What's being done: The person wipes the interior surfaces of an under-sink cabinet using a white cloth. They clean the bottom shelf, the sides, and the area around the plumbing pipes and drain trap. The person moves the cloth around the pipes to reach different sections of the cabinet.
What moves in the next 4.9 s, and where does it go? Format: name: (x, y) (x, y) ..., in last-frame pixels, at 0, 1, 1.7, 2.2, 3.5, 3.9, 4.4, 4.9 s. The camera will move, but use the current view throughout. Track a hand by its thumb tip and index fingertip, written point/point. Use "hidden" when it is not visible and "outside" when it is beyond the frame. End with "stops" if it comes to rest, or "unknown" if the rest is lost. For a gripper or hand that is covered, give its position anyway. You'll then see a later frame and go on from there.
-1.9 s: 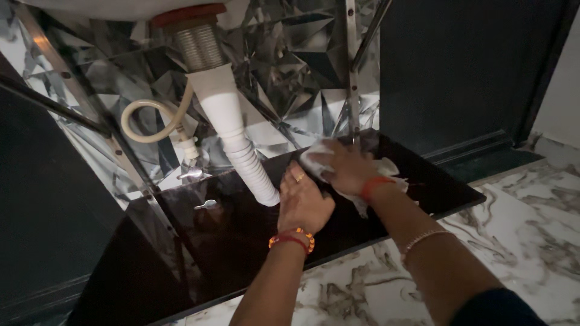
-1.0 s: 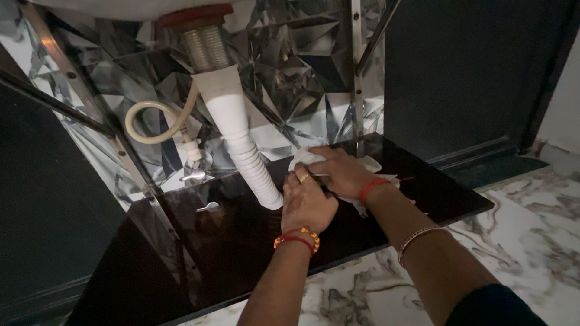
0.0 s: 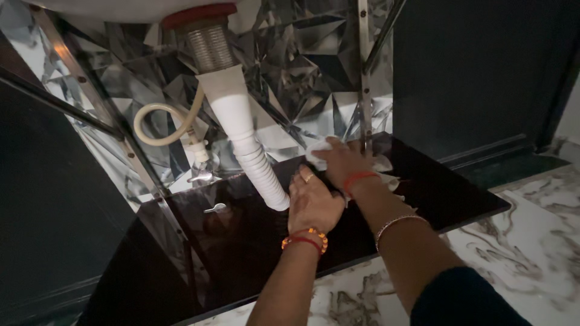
white cloth: (324, 152) (335, 153) (364, 139) (330, 150) (347, 138) (337, 141) (323, 149) (330, 149)
left hand: (339, 194)/(299, 166) (335, 194)/(298, 167) (331, 192)/(297, 166) (334, 194)/(296, 165) (325, 192)/(295, 163) stops
right hand: (332, 168)/(313, 153) (344, 171)/(317, 160) (349, 159)/(339, 148) (344, 168)/(311, 161) (342, 156)/(326, 150) (334, 155)/(319, 151) (337, 164)/(308, 158) (339, 156)/(319, 155)

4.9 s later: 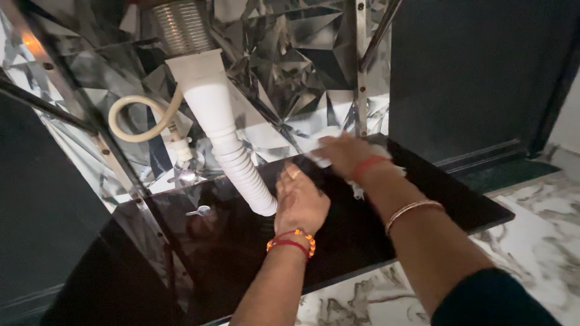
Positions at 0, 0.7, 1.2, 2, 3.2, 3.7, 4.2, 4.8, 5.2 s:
white cloth: (324, 149) (314, 149) (341, 143) (337, 149) (352, 148) (350, 150) (352, 158) (362, 163) (361, 162)
left hand: (320, 194)/(286, 164) (318, 194)/(288, 164) (319, 196)/(286, 164) (321, 195)/(289, 164) (315, 193)/(288, 163) (315, 194)/(289, 166) (313, 191)/(295, 169) (316, 196)/(305, 177) (313, 229)/(304, 212)
right hand: (334, 155)/(313, 154) (333, 164)/(302, 161) (337, 163)/(323, 160) (333, 172)/(317, 163) (344, 170)/(333, 161) (343, 172)/(330, 163) (352, 189)/(333, 174) (350, 195)/(338, 181) (351, 191)/(337, 177)

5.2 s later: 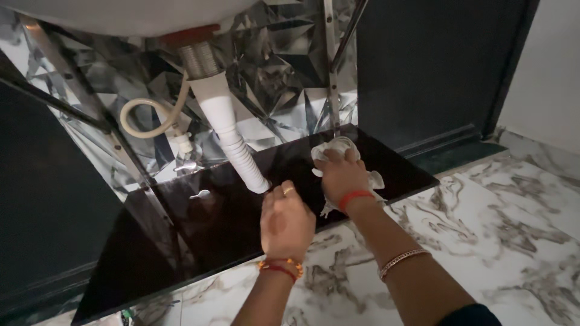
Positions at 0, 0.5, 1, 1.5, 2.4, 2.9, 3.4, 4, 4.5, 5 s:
white cloth: (335, 150) (334, 150) (334, 155) (338, 173) (334, 183) (325, 185) (337, 190) (340, 192) (345, 193) (361, 188)
left hand: (298, 203)/(291, 190) (304, 201)/(292, 190) (302, 201)/(292, 190) (301, 202)/(290, 189) (299, 203)/(289, 188) (298, 201)/(295, 189) (301, 204)/(296, 189) (309, 208)/(309, 199) (312, 210)/(313, 201) (323, 209)/(320, 198)
right hand: (328, 174)/(317, 163) (336, 170)/(319, 161) (333, 173)/(328, 172) (342, 188)/(334, 185) (337, 198)/(325, 184) (324, 218)/(309, 202) (344, 213)/(326, 196) (345, 214)/(326, 200) (347, 215)/(329, 200) (363, 215)/(344, 198)

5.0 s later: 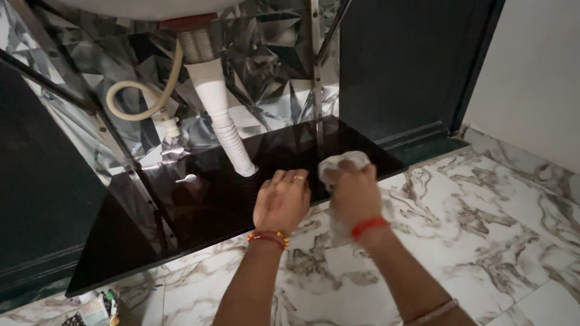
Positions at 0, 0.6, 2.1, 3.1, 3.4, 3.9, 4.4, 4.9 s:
white cloth: (341, 168) (363, 159) (370, 156) (367, 155) (365, 154) (367, 157) (365, 154) (369, 155)
left hand: (306, 186)/(303, 177) (325, 200)/(309, 177) (353, 194)/(324, 166) (351, 193)/(320, 169) (352, 184)/(318, 166) (344, 174)/(316, 162) (341, 172)/(321, 166) (341, 172)/(325, 174)
right hand: (342, 192)/(325, 178) (365, 181)/(347, 164) (373, 174)/(357, 159) (365, 172)/(354, 159) (366, 170)/(354, 158) (367, 167)/(354, 159) (367, 166)/(354, 160) (374, 164)/(359, 156)

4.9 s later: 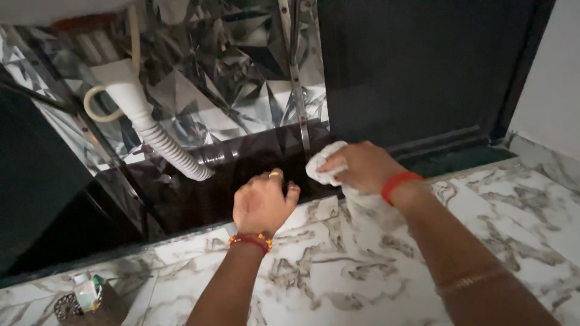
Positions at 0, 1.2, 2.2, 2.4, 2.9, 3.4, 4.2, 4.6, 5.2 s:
white cloth: (332, 167) (340, 166) (339, 163) (340, 164) (337, 157) stops
left hand: (293, 184)/(279, 184) (294, 209)/(290, 162) (315, 209)/(291, 162) (315, 196)/(289, 158) (310, 186)/(284, 159) (314, 185)/(286, 155) (313, 187)/(289, 165) (312, 185)/(292, 157) (308, 186)/(286, 157)
right hand: (336, 177)/(321, 168) (341, 171)/(325, 163) (347, 173)/(334, 166) (342, 173)/(328, 163) (341, 164)/(325, 154) (344, 162)/(328, 152) (345, 167)/(330, 159) stops

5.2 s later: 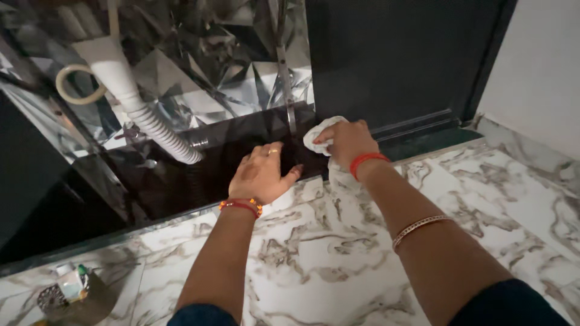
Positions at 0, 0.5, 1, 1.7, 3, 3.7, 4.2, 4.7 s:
white cloth: (326, 140) (326, 140) (337, 147) (339, 141) (323, 129) (324, 129) (320, 126) (317, 126)
left hand: (300, 171)/(277, 144) (300, 165)/(274, 137) (306, 156)/(280, 149) (312, 156)/(280, 141) (311, 149)/(276, 136) (305, 148)/(271, 129) (302, 148)/(269, 133) (302, 145)/(266, 133)
right hand: (330, 151)/(316, 143) (330, 150)/(318, 142) (330, 144)/(316, 135) (332, 139)/(318, 132) (314, 128)/(301, 121) stops

